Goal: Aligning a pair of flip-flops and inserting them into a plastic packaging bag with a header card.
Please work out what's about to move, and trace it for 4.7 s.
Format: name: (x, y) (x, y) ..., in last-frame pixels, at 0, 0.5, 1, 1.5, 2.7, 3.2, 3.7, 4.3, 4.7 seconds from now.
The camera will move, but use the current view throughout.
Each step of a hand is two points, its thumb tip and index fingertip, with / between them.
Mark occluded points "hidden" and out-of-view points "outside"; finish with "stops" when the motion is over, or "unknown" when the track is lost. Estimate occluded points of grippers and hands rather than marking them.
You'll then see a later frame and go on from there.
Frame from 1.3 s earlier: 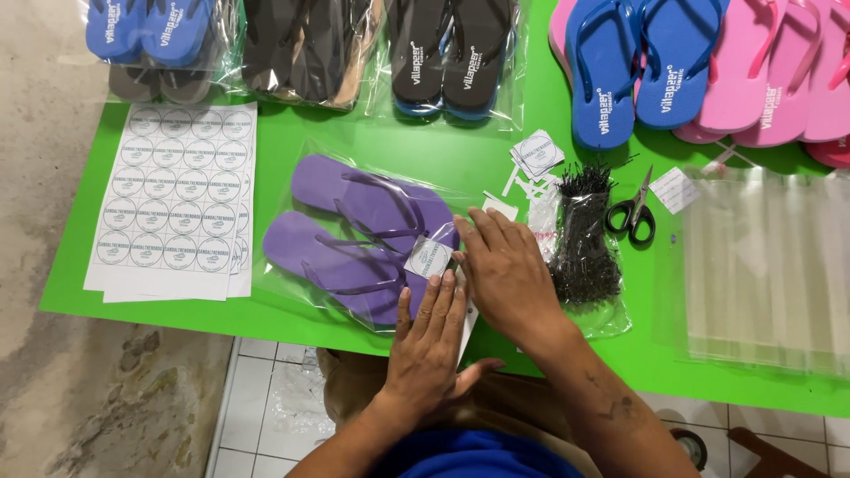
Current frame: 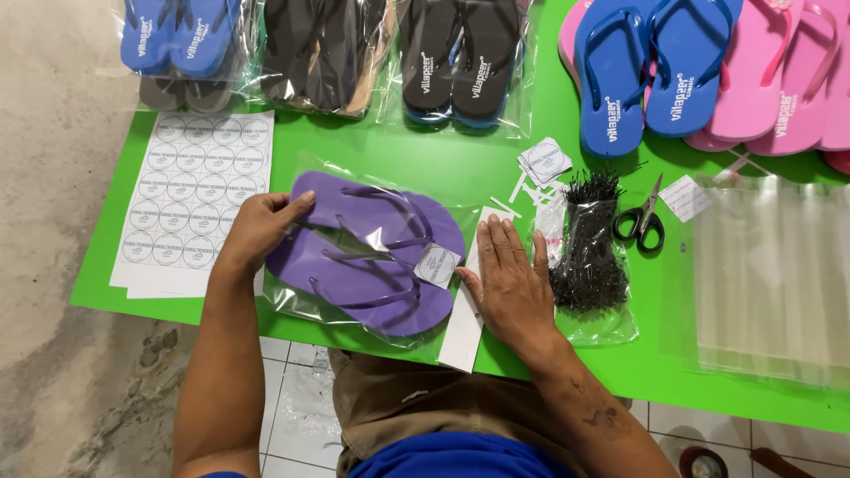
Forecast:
purple flip-flops in clear bag with header card: (375, 262) (370, 281) (411, 285) (419, 285) (440, 277) (447, 264) (460, 253) (462, 262) (455, 266)
left hand: (322, 198)/(315, 215) (293, 340)/(293, 337) (427, 383)/(426, 395) (467, 440)/(475, 428) (388, 188)/(378, 183) (398, 163)/(393, 157) (426, 159)/(422, 164) (423, 151)/(423, 157) (404, 142)/(410, 158)
right hand: (452, 271)/(481, 227) (492, 278)/(500, 247) (464, 378)/(481, 411) (484, 375)/(482, 402) (462, 209)/(465, 193) (492, 176)/(498, 180) (516, 152)/(518, 169) (532, 149)/(531, 169) (555, 140)/(530, 168)

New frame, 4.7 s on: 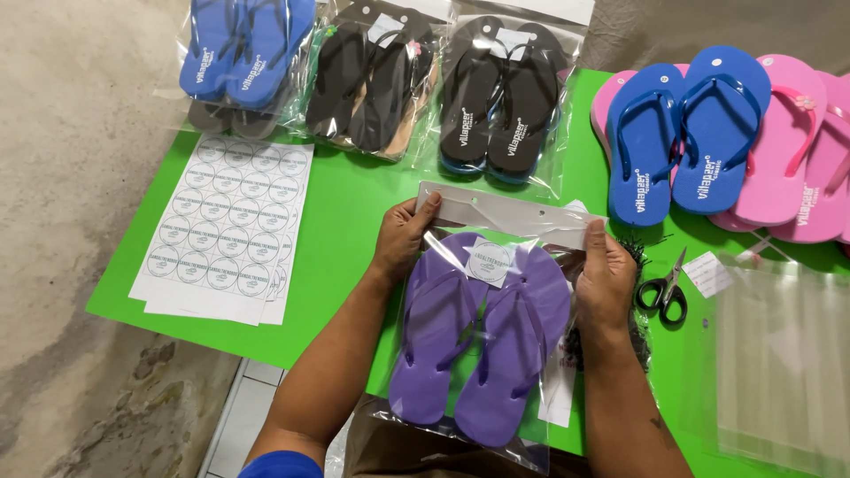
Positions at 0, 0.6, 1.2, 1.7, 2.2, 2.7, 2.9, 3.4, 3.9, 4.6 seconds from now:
purple flip-flops in clear bag with header card: (481, 323) (481, 326) (442, 243) (416, 231) (463, 311) (480, 305) (496, 289) (507, 265) (503, 269) (495, 282)
left hand: (441, 196)/(444, 211) (457, 212)/(454, 231) (364, 165)/(377, 188) (329, 163)/(350, 177) (431, 201)/(433, 216) (406, 212)/(449, 248) (377, 259)/(419, 286) (425, 336)/(422, 322) (426, 340)/(424, 341) (430, 348)/(435, 332)
right hand: (592, 214)/(564, 236) (597, 222)/(571, 230) (519, 265)/(500, 252) (512, 279)/(490, 273) (540, 237)/(528, 266) (558, 225)/(550, 257) (589, 221)/(574, 247) (628, 228)/(600, 229) (624, 229)/(599, 229) (613, 231)/(592, 263)

